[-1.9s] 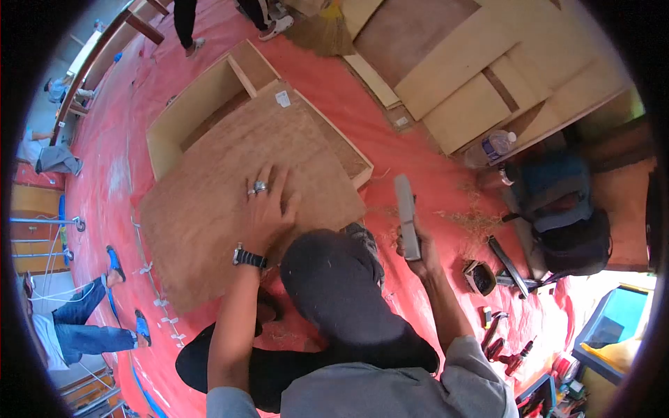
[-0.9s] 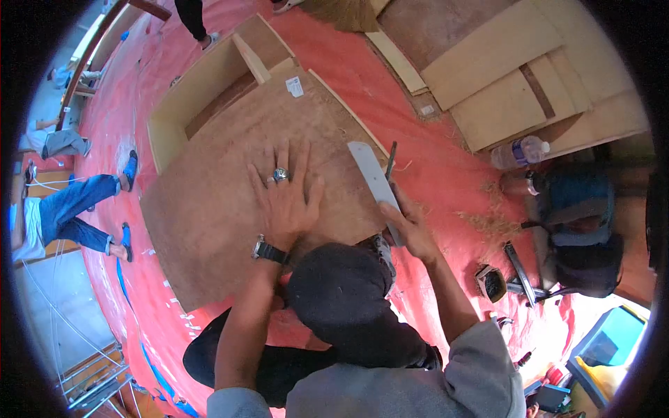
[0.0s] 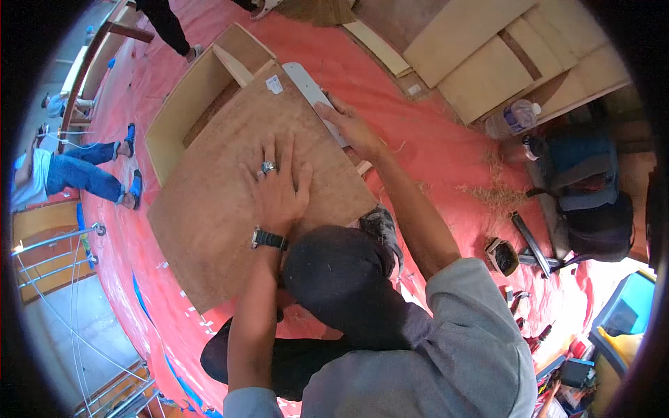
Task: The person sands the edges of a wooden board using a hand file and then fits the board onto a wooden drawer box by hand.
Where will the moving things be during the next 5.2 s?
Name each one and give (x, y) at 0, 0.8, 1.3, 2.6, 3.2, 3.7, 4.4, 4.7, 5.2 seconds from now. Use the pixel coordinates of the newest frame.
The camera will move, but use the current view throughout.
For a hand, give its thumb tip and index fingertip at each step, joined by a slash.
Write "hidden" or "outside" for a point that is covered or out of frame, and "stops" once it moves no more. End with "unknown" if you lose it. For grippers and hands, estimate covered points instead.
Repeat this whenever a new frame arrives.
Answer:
grey hand plane: (316, 102) (370, 177) (316, 96) (316, 101) (315, 101) (341, 136) (323, 112) (350, 149) (315, 104)
right hand: (322, 110)/(320, 98) (373, 189)/(372, 166) (324, 98)/(309, 103) (325, 110)/(321, 97) (321, 110)/(317, 98) (350, 153)/(347, 133) (331, 123)/(325, 121) (362, 168)/(357, 151) (322, 111)/(316, 100)

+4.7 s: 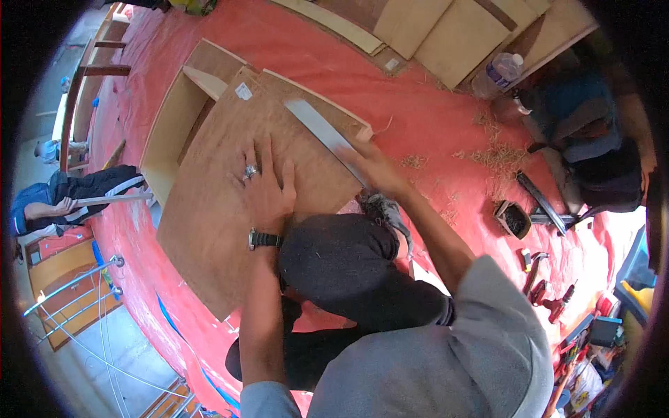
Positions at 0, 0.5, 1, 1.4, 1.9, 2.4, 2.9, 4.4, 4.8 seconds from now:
grey hand plane: (325, 135) (283, 99) (310, 125) (358, 172) (293, 107) (283, 97) (334, 146) (275, 96) (351, 162)
right hand: (339, 151)/(334, 135) (291, 105)/(285, 95) (323, 138)/(322, 118) (369, 185)/(366, 160) (299, 114)/(299, 108) (290, 99)/(286, 98) (347, 161)/(343, 138) (279, 102)/(277, 84) (364, 180)/(360, 166)

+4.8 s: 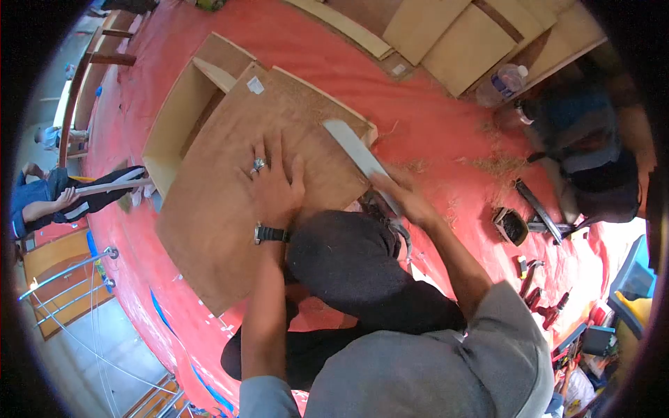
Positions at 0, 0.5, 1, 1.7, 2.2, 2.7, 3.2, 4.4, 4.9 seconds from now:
grey hand plane: (361, 160) (301, 101) (300, 99) (299, 98) (303, 98) (342, 140) (342, 142) (291, 86) (307, 104)
right hand: (373, 178)/(368, 165) (309, 111)/(310, 95) (309, 112)/(308, 95) (309, 113)/(309, 111) (311, 103)/(304, 100) (355, 157)/(350, 140) (357, 165)/(355, 140) (298, 96)/(296, 96) (314, 114)/(315, 105)

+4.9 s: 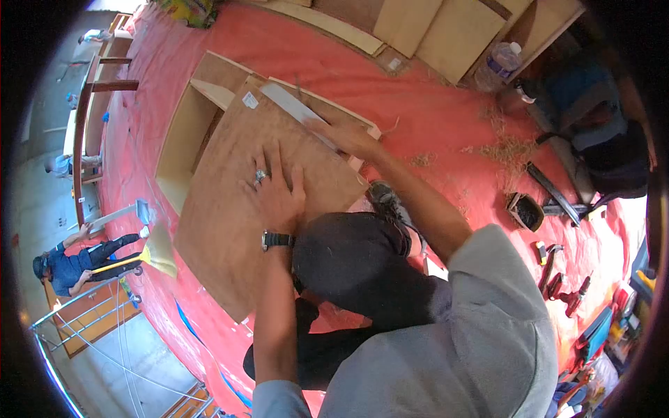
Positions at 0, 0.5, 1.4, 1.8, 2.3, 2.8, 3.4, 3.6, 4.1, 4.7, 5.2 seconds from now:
grey hand plane: (299, 113) (330, 138) (453, 204) (463, 208) (447, 197) (345, 135) (260, 85) (321, 132) (269, 93) (375, 168) (261, 88)
brown plywood board with white sticker: (261, 196) (263, 198) (266, 202) (266, 203) (266, 200) (256, 186) (254, 185) (256, 185) (258, 188) stops
right hand: (305, 121)/(307, 112) (342, 152)/(340, 130) (449, 240)/(451, 223) (459, 239)/(456, 224) (450, 211)/(445, 209) (359, 161)/(354, 145) (262, 95)/(265, 84) (339, 154)/(336, 129) (272, 101)/(272, 86) (386, 186)/(386, 169) (266, 101)/(267, 85)

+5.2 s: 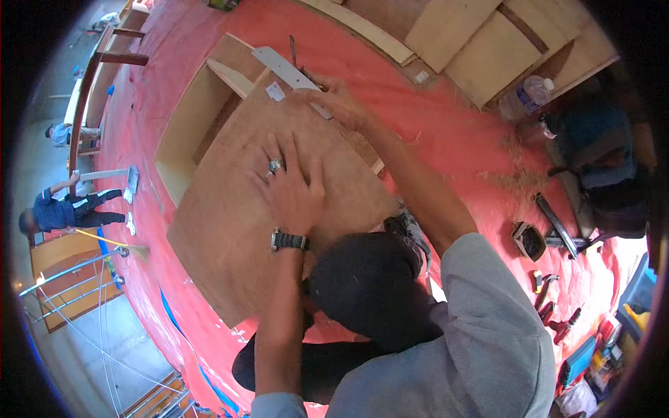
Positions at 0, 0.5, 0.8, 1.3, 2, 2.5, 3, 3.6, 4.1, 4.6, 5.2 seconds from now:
grey hand plane: (292, 78) (375, 163) (302, 87) (358, 144) (372, 161) (368, 154) (304, 85) (309, 91) (378, 165) (368, 153) (346, 129)
right hand: (298, 95)/(298, 77) (390, 191)/(385, 163) (309, 103)/(303, 92) (371, 168)/(368, 134) (388, 191)/(383, 154) (383, 183)/(380, 150) (311, 103)/(305, 91) (316, 104)/(310, 94) (395, 192)/(387, 166) (386, 183)/(376, 160) (362, 157)/(354, 140)

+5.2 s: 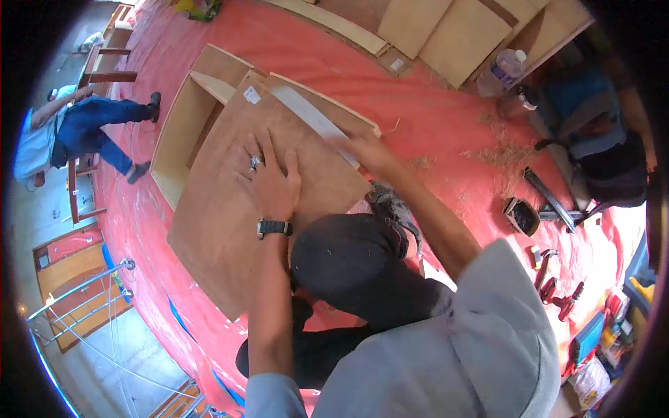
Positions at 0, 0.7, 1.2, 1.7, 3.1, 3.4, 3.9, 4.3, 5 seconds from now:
grey hand plane: (314, 121) (341, 144) (475, 214) (480, 231) (486, 201) (464, 215) (464, 181) (438, 208) (388, 175)
brown plywood board with white sticker: hidden (260, 192) (255, 195) (244, 199) (249, 210) (256, 196) (256, 191) stops
right hand: (329, 144)/(323, 131) (357, 168)/(349, 147) (468, 240)/(468, 222) (476, 259)/(470, 248) (472, 236)/(473, 222) (464, 229)/(461, 229) (439, 201)/(438, 180) (412, 210)/(416, 187) (399, 256)/(413, 176)

